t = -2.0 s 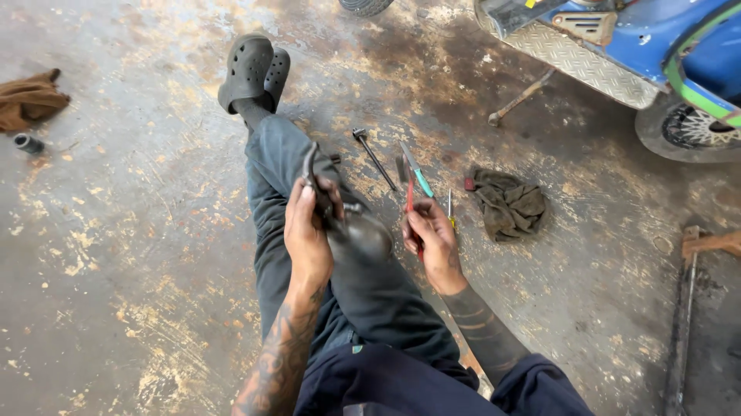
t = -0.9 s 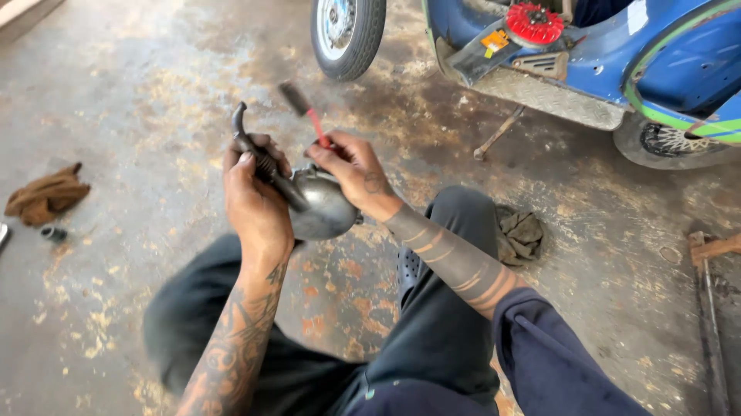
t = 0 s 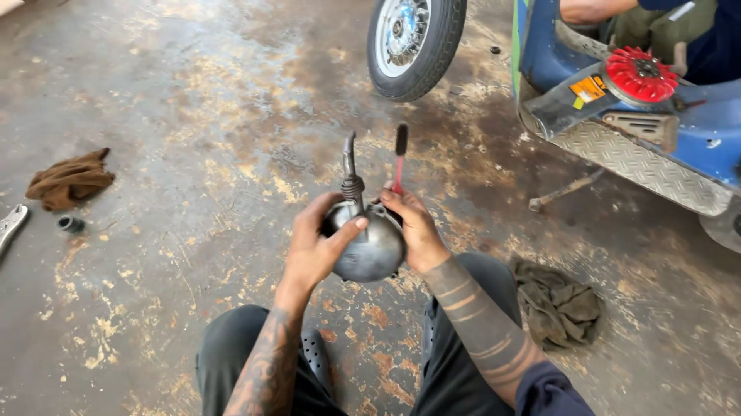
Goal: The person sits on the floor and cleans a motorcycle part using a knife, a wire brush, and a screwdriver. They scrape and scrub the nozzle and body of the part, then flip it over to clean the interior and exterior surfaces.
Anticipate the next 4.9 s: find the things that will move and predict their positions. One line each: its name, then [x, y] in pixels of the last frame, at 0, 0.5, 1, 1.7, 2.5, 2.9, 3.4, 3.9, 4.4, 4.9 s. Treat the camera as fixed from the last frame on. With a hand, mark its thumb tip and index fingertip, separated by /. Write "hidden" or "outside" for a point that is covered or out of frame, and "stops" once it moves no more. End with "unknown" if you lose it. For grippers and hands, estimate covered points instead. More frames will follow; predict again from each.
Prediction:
round metal clutch cover with lever: [366, 245] [355, 248] [340, 239] [339, 240] [338, 237] [338, 233] [336, 232] [339, 235] stops
red-handled wire brush: [398, 173] [413, 187] [390, 204] [384, 211] [393, 202] [408, 195] [399, 201] [394, 202] stops
left hand: [368, 224]/[352, 200] [371, 226]/[348, 217] [365, 225]/[336, 216] [361, 220]/[337, 216] [362, 225]/[336, 218] [365, 227]/[336, 219] [364, 231]/[335, 220] [367, 233]/[338, 225] [365, 234]/[336, 224] [366, 242]/[338, 229]
right hand: [383, 195]/[383, 193] [416, 192]/[401, 198] [396, 204]/[400, 197] [397, 200]/[403, 193] [397, 200]/[403, 189] [416, 192]/[421, 181] [414, 191]/[418, 181] [406, 193]/[409, 186] [403, 196]/[406, 188] [401, 199]/[404, 194]

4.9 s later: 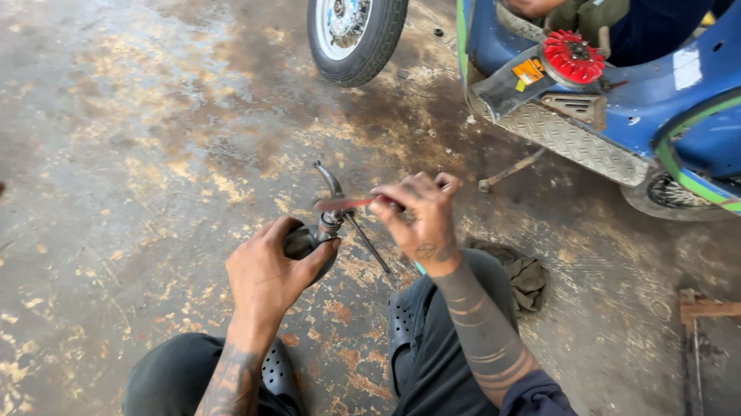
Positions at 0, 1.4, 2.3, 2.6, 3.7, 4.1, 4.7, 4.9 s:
red-handled wire brush: [359, 203] [357, 207] [350, 213] [349, 214] [355, 204] [344, 215] [358, 204] [355, 207]
right hand: [369, 200]/[371, 194] [368, 205]/[372, 198] [361, 210]/[366, 203] [366, 206]/[369, 203] [364, 204]/[367, 199] [358, 212]/[362, 205] [365, 203]/[368, 200] [365, 205]/[368, 202]

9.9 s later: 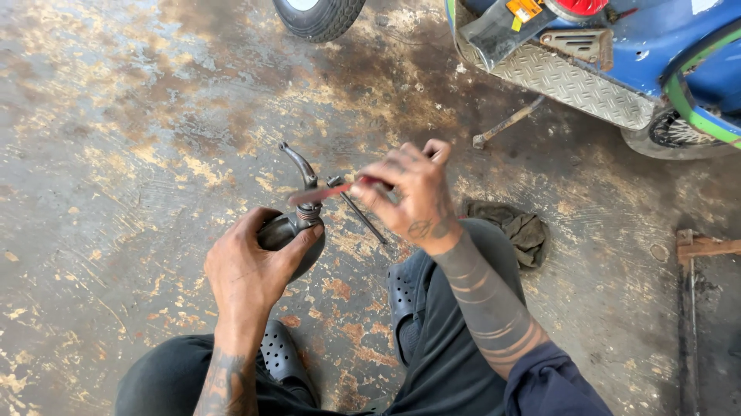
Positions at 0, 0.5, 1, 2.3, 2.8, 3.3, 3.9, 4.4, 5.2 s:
round metal clutch cover with lever: [282, 237] [279, 232] [273, 233] [270, 236] [270, 237] [272, 241] [283, 258] stops
left hand: [317, 231]/[281, 224] [311, 233]/[278, 224] [306, 231]/[273, 225] [301, 236]/[270, 230] [303, 236]/[271, 230] [304, 237]/[274, 233] [308, 240]/[280, 235] stops

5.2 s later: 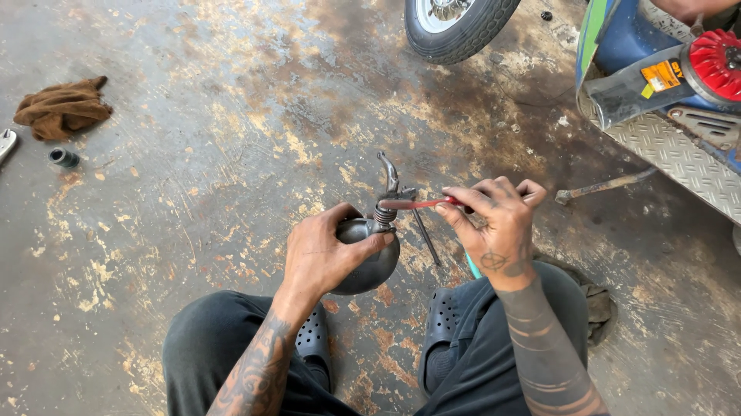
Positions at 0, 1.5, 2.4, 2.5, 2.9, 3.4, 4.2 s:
round metal clutch cover with lever: [361, 252] [369, 243] [366, 239] [367, 238] [368, 243] stops
red-handled wire brush: [425, 205] [451, 186] [484, 164] [484, 164] [453, 214] [442, 205] [448, 197]
left hand: [391, 239]/[364, 228] [389, 259]/[366, 236] [387, 249]/[364, 221] [385, 247]/[362, 218] [390, 251]/[365, 226] stops
right hand: [437, 197]/[447, 188] [454, 191]/[454, 188] [492, 173]/[481, 177] [492, 175]/[481, 179] [466, 217]/[448, 200] [453, 209]/[442, 206] [454, 206]/[450, 193]

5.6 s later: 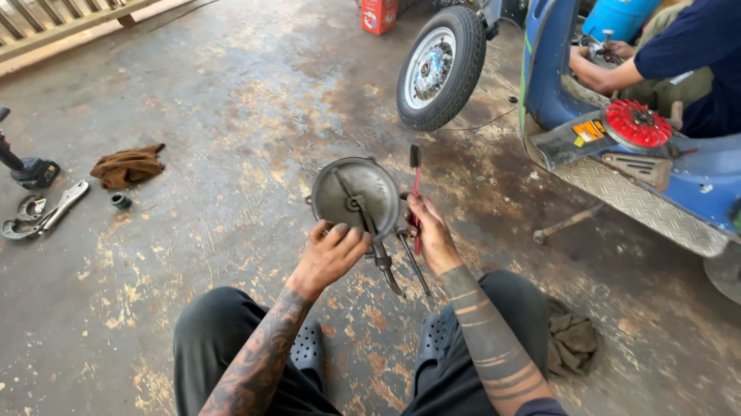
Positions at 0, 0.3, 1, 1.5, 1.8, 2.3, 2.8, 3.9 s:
round metal clutch cover with lever: [355, 200] [387, 214] [391, 222] [337, 216] [321, 249] [313, 277] [319, 270] [326, 277]
red-handled wire brush: [416, 194] [459, 200] [485, 200] [377, 154] [374, 240] [367, 270] [362, 258] hidden
left hand: [360, 236]/[363, 239] [378, 249]/[379, 253] [360, 245]/[358, 197] [316, 221]/[319, 211] [305, 256]/[304, 255] [300, 287]/[299, 289] [306, 297]/[304, 298] [317, 303]/[308, 314]
right hand: [411, 199]/[402, 198] [426, 209]/[428, 209] [433, 202]/[439, 198] [381, 161]/[375, 171] [377, 247]/[377, 246] [373, 278]/[372, 263] [377, 254]/[369, 264] [374, 247]/[368, 262]

